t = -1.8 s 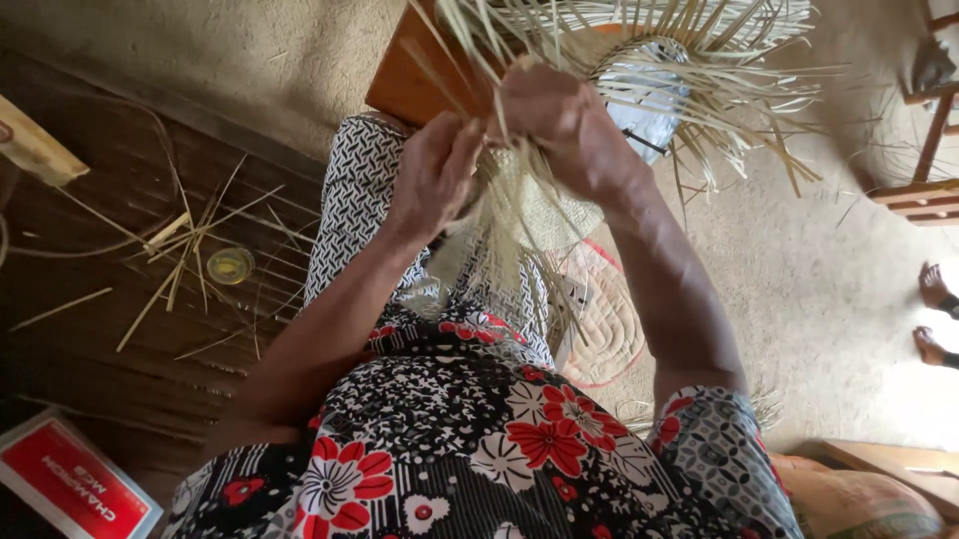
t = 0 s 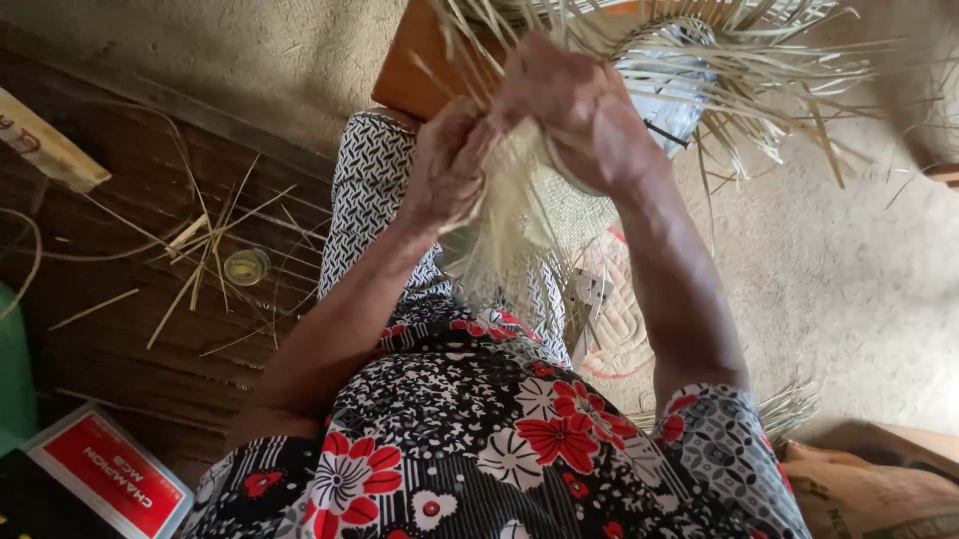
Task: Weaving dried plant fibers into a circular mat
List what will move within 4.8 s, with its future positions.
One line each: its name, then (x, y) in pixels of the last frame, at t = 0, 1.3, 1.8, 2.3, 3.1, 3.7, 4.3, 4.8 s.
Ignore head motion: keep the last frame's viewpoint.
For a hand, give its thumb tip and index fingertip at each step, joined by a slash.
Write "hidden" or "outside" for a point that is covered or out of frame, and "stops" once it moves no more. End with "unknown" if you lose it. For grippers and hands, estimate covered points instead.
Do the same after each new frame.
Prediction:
partly woven straw mat with loose fibers: (551, 132) (564, 124) stops
left hand: (477, 179)/(491, 137) (500, 124)/(496, 140) (516, 125)/(520, 117) (525, 119)/(522, 113) (527, 117)/(529, 92) (524, 111)/(519, 108) (533, 105)/(535, 73) (532, 102)/(531, 123)
right hand: (502, 82)/(505, 108) (513, 108)/(522, 130) (509, 83)/(518, 98) (513, 72)/(524, 81) (514, 63)/(533, 91) (526, 94)/(543, 111) (536, 66)/(545, 64) (556, 53)/(573, 90)

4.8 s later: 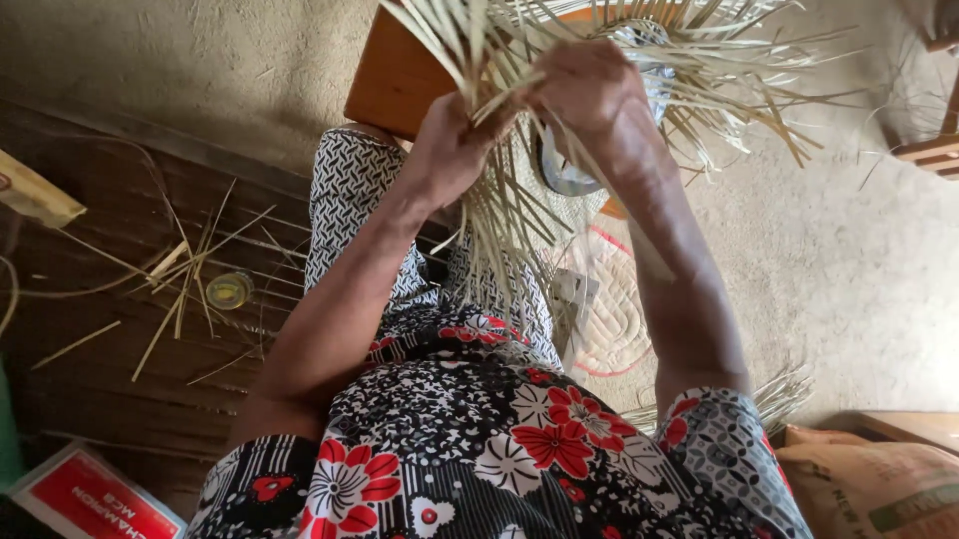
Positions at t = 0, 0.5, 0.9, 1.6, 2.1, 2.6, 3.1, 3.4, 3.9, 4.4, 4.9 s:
left hand: (506, 110)/(507, 130) (503, 120)/(509, 79) (508, 91)/(519, 99) (518, 94)/(519, 71) (531, 100)/(527, 107) (532, 99)/(537, 81) (531, 101)/(532, 105) (530, 94)/(537, 94) (544, 95)/(546, 90) (534, 90)/(532, 97) (532, 94)/(522, 98)
right hand: (524, 62)/(545, 96) (526, 82)/(522, 105) (515, 62)/(538, 83) (516, 61)/(527, 60) (556, 85)/(546, 105) (529, 38)/(527, 20) (530, 66)/(542, 80) (580, 110)/(574, 86) (586, 68)/(595, 98) unknown

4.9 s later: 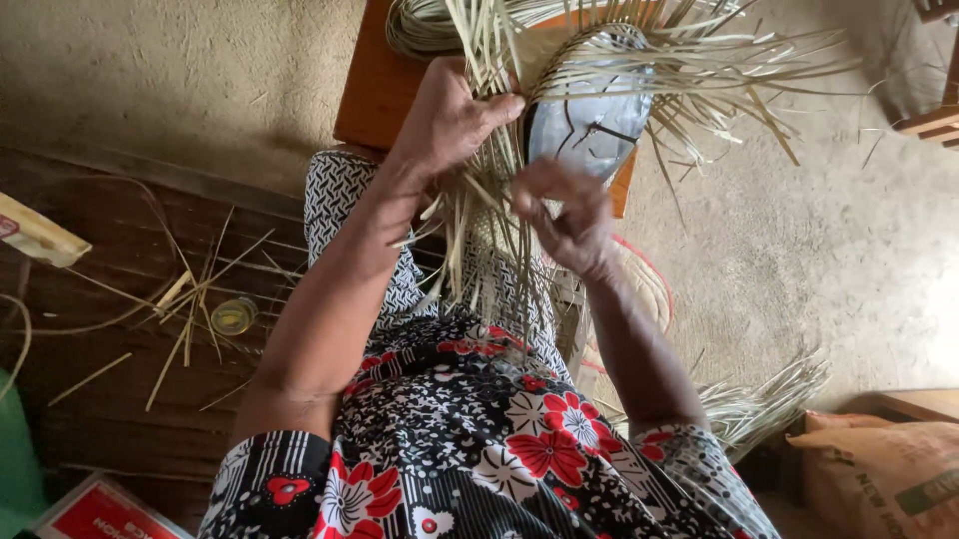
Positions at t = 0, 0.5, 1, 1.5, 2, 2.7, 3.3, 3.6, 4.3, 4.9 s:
partly woven straw mat with loose fibers: (524, 132) (540, 135) (543, 136) (524, 137) (516, 131) (505, 138) (532, 135) (535, 142) (520, 140) (518, 137)
left hand: (516, 102)/(507, 106) (524, 94)/(516, 70) (523, 90)/(516, 46) (444, 143)/(430, 143) (446, 172)/(445, 182) (445, 164)/(440, 160) (437, 195)/(432, 164) (461, 182)/(452, 184) (443, 159)/(445, 169) (441, 173)/(446, 153)
right hand: (524, 185)/(514, 198) (533, 76)/(529, 80) (499, 118)/(490, 114) (428, 228)/(403, 226) (548, 147)/(528, 129) (650, 16)/outside (450, 123)/(447, 143) (443, 135)/(450, 150) (468, 121)/(469, 145) (469, 101)/(470, 124)

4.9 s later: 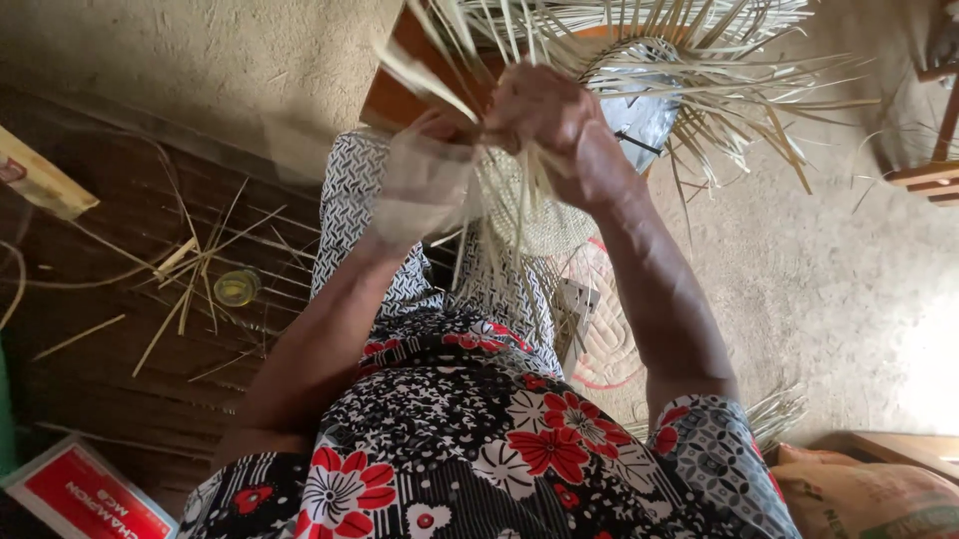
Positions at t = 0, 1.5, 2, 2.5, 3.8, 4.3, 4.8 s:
left hand: (473, 163)/(479, 144) (493, 133)/(496, 138) (505, 122)/(505, 131) (501, 124)/(499, 141) (513, 117)/(516, 116) (524, 109)/(516, 127) (533, 120)/(516, 133)
right hand: (505, 95)/(504, 118) (509, 118)/(515, 141) (510, 118)/(515, 134) (512, 99)/(527, 120) (517, 72)/(526, 100) (530, 93)/(548, 118) (522, 90)/(542, 121)

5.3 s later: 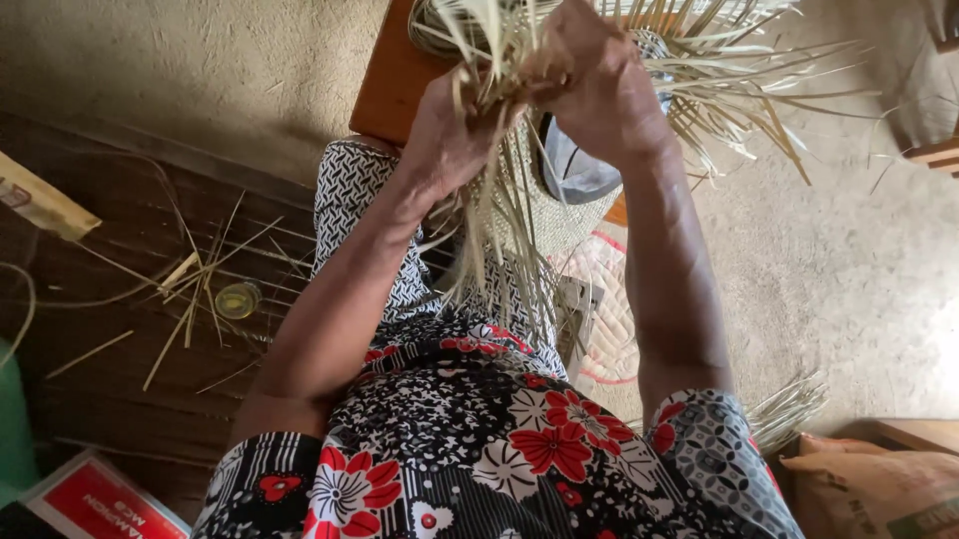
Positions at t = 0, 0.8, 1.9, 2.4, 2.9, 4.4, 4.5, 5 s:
left hand: (521, 102)/(510, 95) (530, 99)/(520, 108) (533, 101)/(527, 107) (540, 98)/(545, 85) (546, 90)/(534, 96) (544, 96)/(542, 83) (533, 123)/(536, 94) (463, 158)/(450, 159)
right hand: (519, 64)/(533, 75) (532, 71)/(541, 67) (552, 114)/(545, 131) (573, 76)/(588, 105) (569, 5)/outside (426, 173)/(414, 183) (425, 207)/(401, 204) (438, 214)/(410, 214)

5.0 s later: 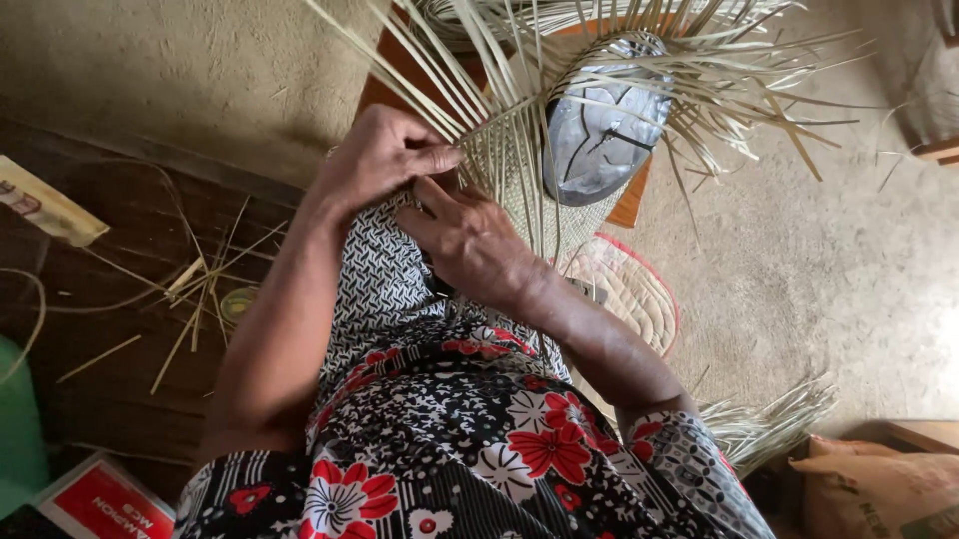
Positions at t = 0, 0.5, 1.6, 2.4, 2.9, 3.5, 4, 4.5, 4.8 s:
left hand: (453, 162)/(440, 163) (458, 161)/(456, 169) (451, 142)/(477, 157) (461, 138)/(461, 148) (466, 130)/(458, 143) (462, 123)/(473, 128) (480, 118)/(488, 127) (484, 141)/(493, 139) (488, 124)/(494, 131)
right hand: (429, 218)/(401, 218) (510, 146)/(517, 94) (468, 123)/(491, 143) (488, 102)/(481, 133) (484, 106)/(502, 131) (482, 95)/(506, 126) (495, 89)/(496, 105) (495, 75)/(501, 79) (500, 106)/(511, 126)

